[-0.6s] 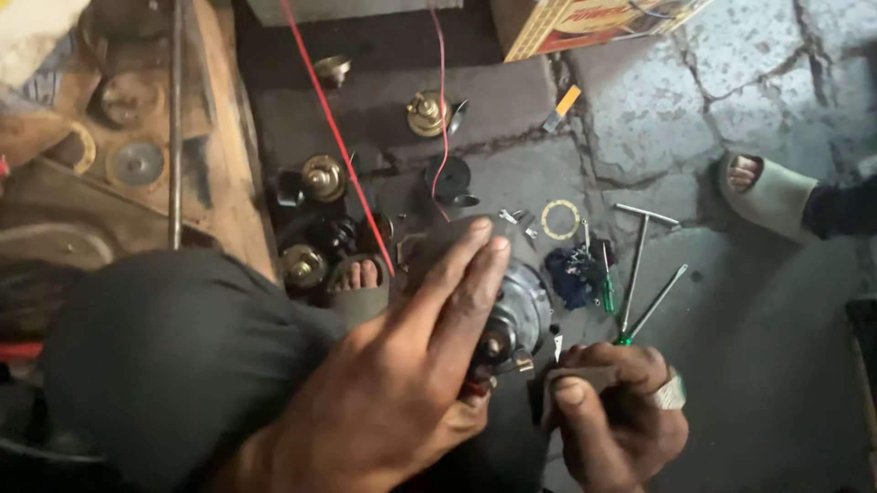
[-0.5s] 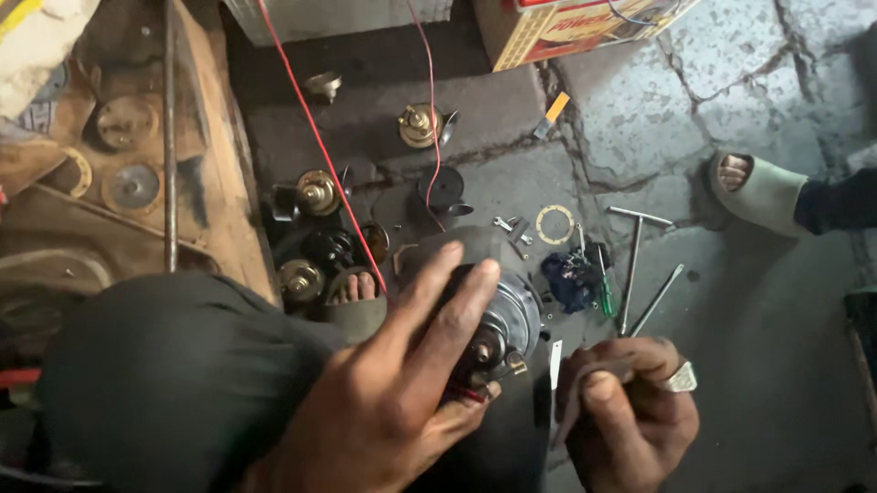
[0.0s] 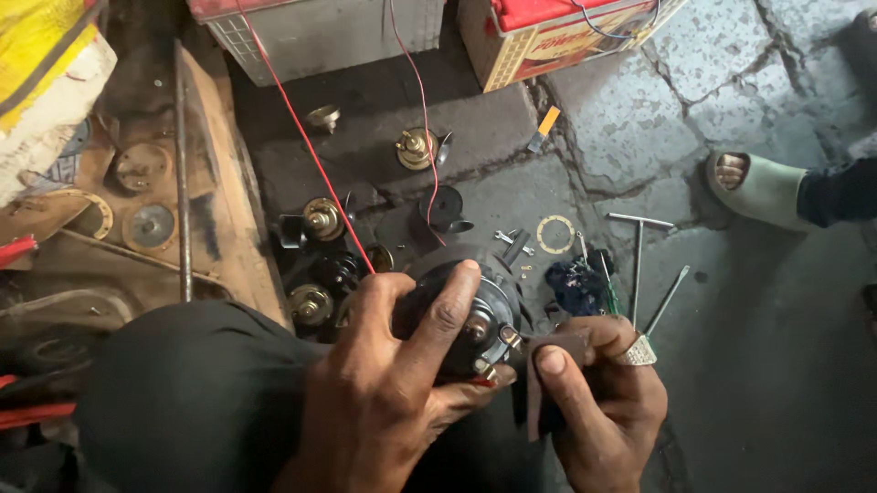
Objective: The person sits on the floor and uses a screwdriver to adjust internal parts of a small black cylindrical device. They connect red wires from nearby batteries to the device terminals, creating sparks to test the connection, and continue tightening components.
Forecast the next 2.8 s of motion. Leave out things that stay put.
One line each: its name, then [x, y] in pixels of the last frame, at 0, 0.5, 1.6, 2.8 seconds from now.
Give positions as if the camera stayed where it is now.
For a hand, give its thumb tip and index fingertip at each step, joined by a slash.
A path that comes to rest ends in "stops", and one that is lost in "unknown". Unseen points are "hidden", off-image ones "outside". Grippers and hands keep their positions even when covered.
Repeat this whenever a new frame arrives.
black cylindrical horn device: [463, 318] [468, 328] [482, 309] [461, 323]
pinkish-red wire lead: [428, 134] [428, 134] [428, 134] [501, 150]
left hand: [498, 385]/[469, 269] [521, 368]/[451, 278] [468, 298]/[473, 270] [505, 365]/[459, 267]
right hand: [555, 358]/[563, 341] [584, 284]/[587, 289] [509, 258]/[504, 240] [546, 347]/[523, 322]

